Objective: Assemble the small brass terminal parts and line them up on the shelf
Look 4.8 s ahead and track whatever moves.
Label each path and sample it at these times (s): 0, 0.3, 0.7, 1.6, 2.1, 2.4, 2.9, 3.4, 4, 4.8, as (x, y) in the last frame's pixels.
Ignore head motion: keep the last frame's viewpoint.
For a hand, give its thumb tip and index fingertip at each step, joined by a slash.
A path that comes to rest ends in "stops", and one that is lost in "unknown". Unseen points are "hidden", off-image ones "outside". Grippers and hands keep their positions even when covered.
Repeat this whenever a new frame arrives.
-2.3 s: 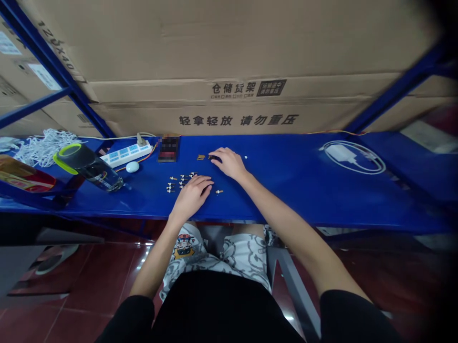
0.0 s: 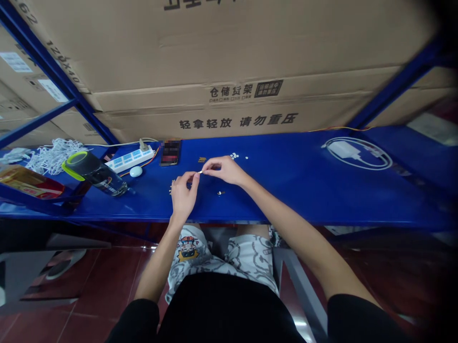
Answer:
small brass terminal pin: (200, 172) (200, 174) (203, 177) (212, 180) (218, 186) (221, 188) (221, 189) (221, 194) (222, 187) (222, 190)
small white plastic ring: hidden hidden hidden (233, 156) (227, 189) (226, 188) (223, 188) (221, 194) (223, 187) (222, 190)
left hand: (198, 175)/(199, 176) (200, 176)/(200, 177) (201, 177)/(202, 177) (209, 181)/(210, 183) (216, 187)/(216, 187) (217, 189)/(218, 189) (217, 189)/(219, 189) (220, 195)/(221, 196) stops
right hand: (204, 173)/(203, 173) (204, 176)/(204, 174) (206, 178)/(206, 176) (234, 161)/(231, 165) (229, 190)/(228, 190) (227, 192)/(225, 188) (225, 192)/(224, 187) (223, 196)/(221, 193) (227, 187)/(226, 187) (227, 187)/(222, 189)

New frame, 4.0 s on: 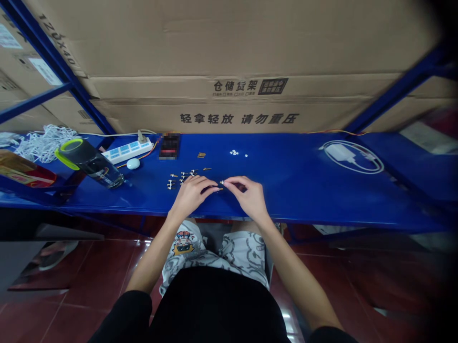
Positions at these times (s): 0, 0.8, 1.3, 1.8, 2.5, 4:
right hand: (226, 183)/(224, 183) (225, 184)/(220, 185) (225, 190)/(222, 191) (222, 191)/(220, 192) (230, 184)/(225, 184) (238, 187)/(228, 178)

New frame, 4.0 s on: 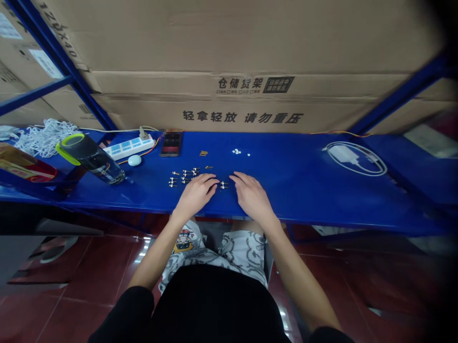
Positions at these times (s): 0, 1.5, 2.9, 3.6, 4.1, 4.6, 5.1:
small brass terminal pin: (209, 167) (211, 173) (223, 181) (224, 184) stops
small white plastic ring: (249, 154) (249, 155) (229, 182) (227, 184) stops
right hand: (239, 186)/(229, 177) (251, 156)/(249, 153) (229, 185)/(229, 181) (227, 188)/(226, 182) (227, 190)/(226, 187) stops

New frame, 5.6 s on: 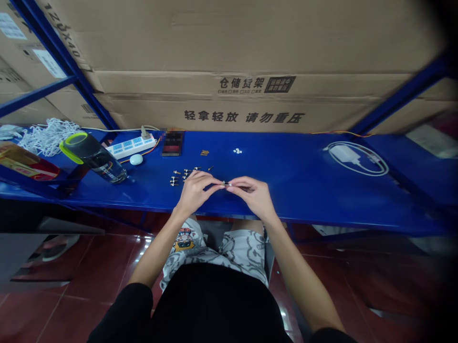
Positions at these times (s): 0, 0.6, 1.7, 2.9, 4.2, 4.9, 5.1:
left hand: (224, 187)/(222, 184) (224, 186)/(222, 184) (225, 186)/(223, 185) (224, 187)/(225, 186) (218, 183)/(225, 177) stops
right hand: (227, 189)/(230, 185) (228, 189)/(230, 184) (228, 189)/(229, 184) (229, 187)/(225, 184) (231, 175)/(227, 177) (234, 177)/(230, 179) (242, 182)/(235, 178)

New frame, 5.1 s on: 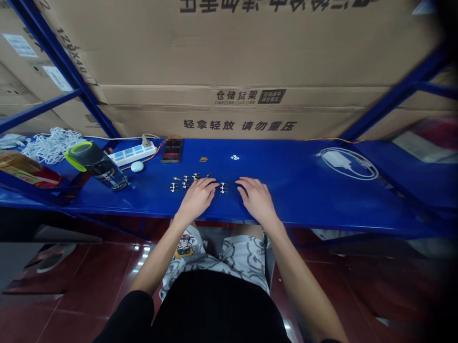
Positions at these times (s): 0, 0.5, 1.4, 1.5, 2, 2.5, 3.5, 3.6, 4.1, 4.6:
small brass terminal pin: (208, 175) (208, 175) (208, 175) (208, 175) (208, 175) (209, 174) hidden hidden (232, 176) (233, 185)
small white plastic ring: hidden (238, 158) (238, 158) (238, 158) (238, 158) (238, 158) (238, 158) (240, 159) (238, 181) (234, 187)
left hand: (214, 188)/(220, 185) (214, 188)/(220, 185) (216, 189)/(221, 185) (216, 189)/(221, 185) (213, 185)/(212, 177) (212, 184)/(213, 177) (212, 185)/(216, 175) (213, 185)/(217, 175) (224, 197)/(235, 180) (226, 203)/(238, 188)
right hand: (240, 187)/(233, 183) (239, 188)/(233, 182) (239, 188)/(232, 182) (239, 188)/(232, 182) (239, 188)/(233, 181) (239, 188)/(233, 182) (240, 159)/(238, 159) (241, 159)/(240, 160) (239, 185)/(238, 184) (235, 190)/(235, 188)

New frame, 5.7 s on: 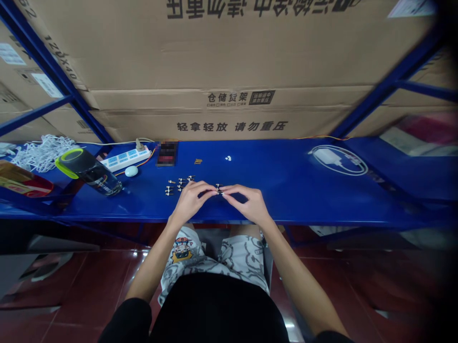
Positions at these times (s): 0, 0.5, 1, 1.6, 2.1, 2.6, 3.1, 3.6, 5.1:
small brass terminal pin: (220, 191) (221, 191) (221, 193) (221, 195) (220, 194) (220, 194) (220, 182) stops
small white plastic ring: (221, 192) (224, 191) (222, 194) (221, 195) (220, 194) (220, 194) (220, 182) stops
right hand: (225, 196)/(223, 195) (226, 193)/(224, 190) (224, 195)/(225, 193) (223, 196)/(224, 193) (223, 195)/(220, 194) (223, 194)/(222, 195) (227, 182)/(223, 184) (224, 181)/(220, 182) (232, 190)/(227, 183)

